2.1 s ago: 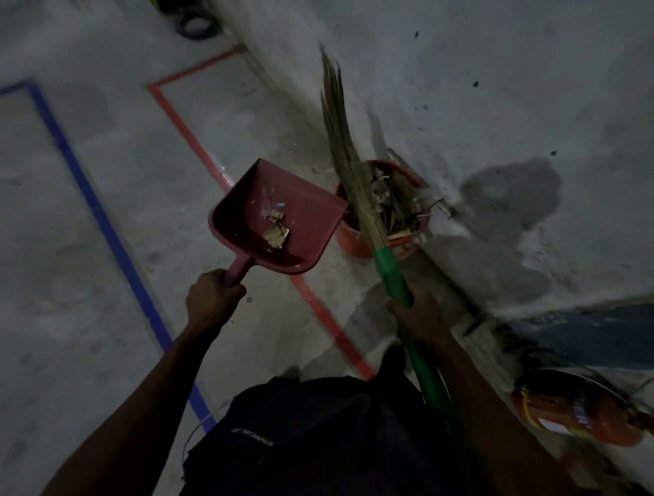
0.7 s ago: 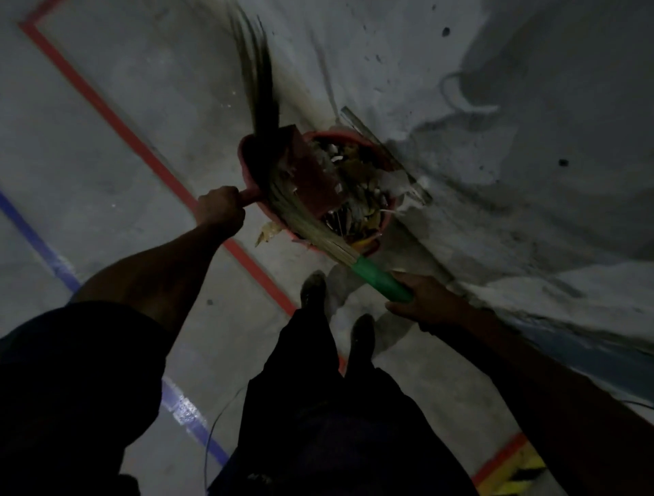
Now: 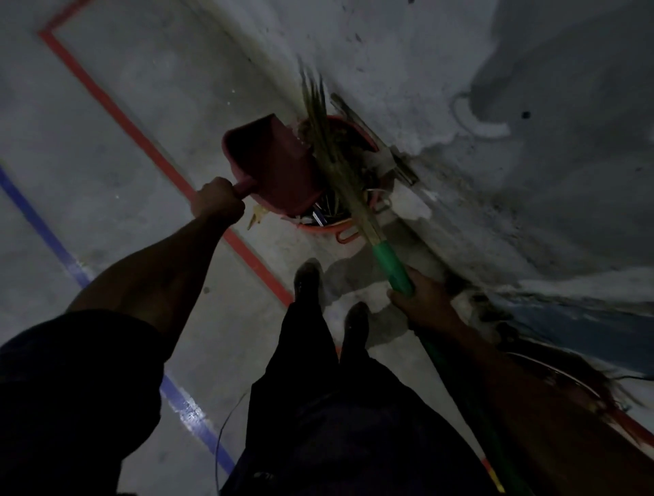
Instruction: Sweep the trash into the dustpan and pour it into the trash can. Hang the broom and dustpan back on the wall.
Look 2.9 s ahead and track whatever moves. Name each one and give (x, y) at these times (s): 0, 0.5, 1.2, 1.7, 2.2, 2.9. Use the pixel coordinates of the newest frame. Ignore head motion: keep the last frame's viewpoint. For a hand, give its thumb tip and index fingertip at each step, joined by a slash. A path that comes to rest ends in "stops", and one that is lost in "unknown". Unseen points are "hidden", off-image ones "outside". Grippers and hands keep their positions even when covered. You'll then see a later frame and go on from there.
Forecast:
red plastic dustpan: (274, 167) (270, 182) (265, 210) (237, 255) (182, 295) (114, 381)
grass broom with green handle: (380, 245) (355, 267) (397, 256) (387, 262) (304, 286) (166, 433)
left hand: (233, 202)/(230, 205) (234, 214)/(233, 216) (240, 265)/(226, 262) (235, 305)/(227, 311) (184, 307)/(186, 317) (177, 393)/(211, 381)
right hand: (388, 291)/(390, 277) (380, 307)/(380, 286) (406, 299)/(408, 284) (395, 308)/(399, 303) (319, 346)/(327, 323) (184, 495)/(203, 458)

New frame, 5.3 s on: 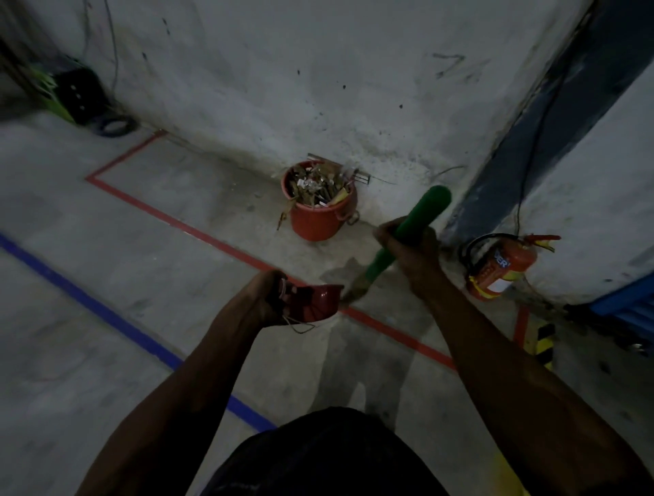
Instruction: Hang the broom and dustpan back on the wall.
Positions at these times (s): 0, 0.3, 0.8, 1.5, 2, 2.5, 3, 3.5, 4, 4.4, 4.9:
red plastic dustpan: hidden (326, 284) (334, 275) (372, 246) (380, 265) (453, 292) (609, 251) outside outside outside outside
grass broom with green handle: hidden (380, 309) (390, 307) (406, 310) (407, 333) (481, 354) outside outside outside outside outside

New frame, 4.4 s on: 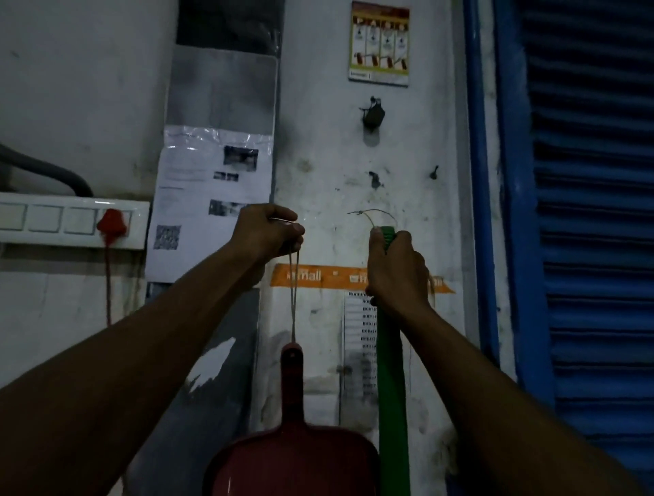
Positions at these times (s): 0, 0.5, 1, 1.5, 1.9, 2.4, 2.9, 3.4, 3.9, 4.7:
red plastic dustpan: (293, 458) (310, 354) (326, 303) (321, 288) (321, 293) (319, 328) (318, 350) (376, 328) (401, 288) (380, 245)
grass broom with green handle: (391, 389) (400, 302) (395, 243) (395, 232) (394, 242) (377, 272) stops
left hand: (300, 229)/(294, 219) (329, 185)/(326, 176) (334, 160)/(336, 155) (332, 150)/(333, 141) (331, 149)/(331, 141) (324, 158)/(328, 152) (311, 172)/(313, 165) (315, 191)/(319, 177) (353, 143)/(358, 133) (360, 115)/(364, 94)
right hand: (377, 223)/(381, 246) (382, 174)/(389, 191) (387, 106)/(387, 129) (377, 109)/(376, 125) (373, 130)/(380, 137) (342, 185)/(339, 194) (326, 209)/(323, 212) (359, 175)/(362, 182) (390, 131)/(401, 143) (397, 99)/(404, 102)

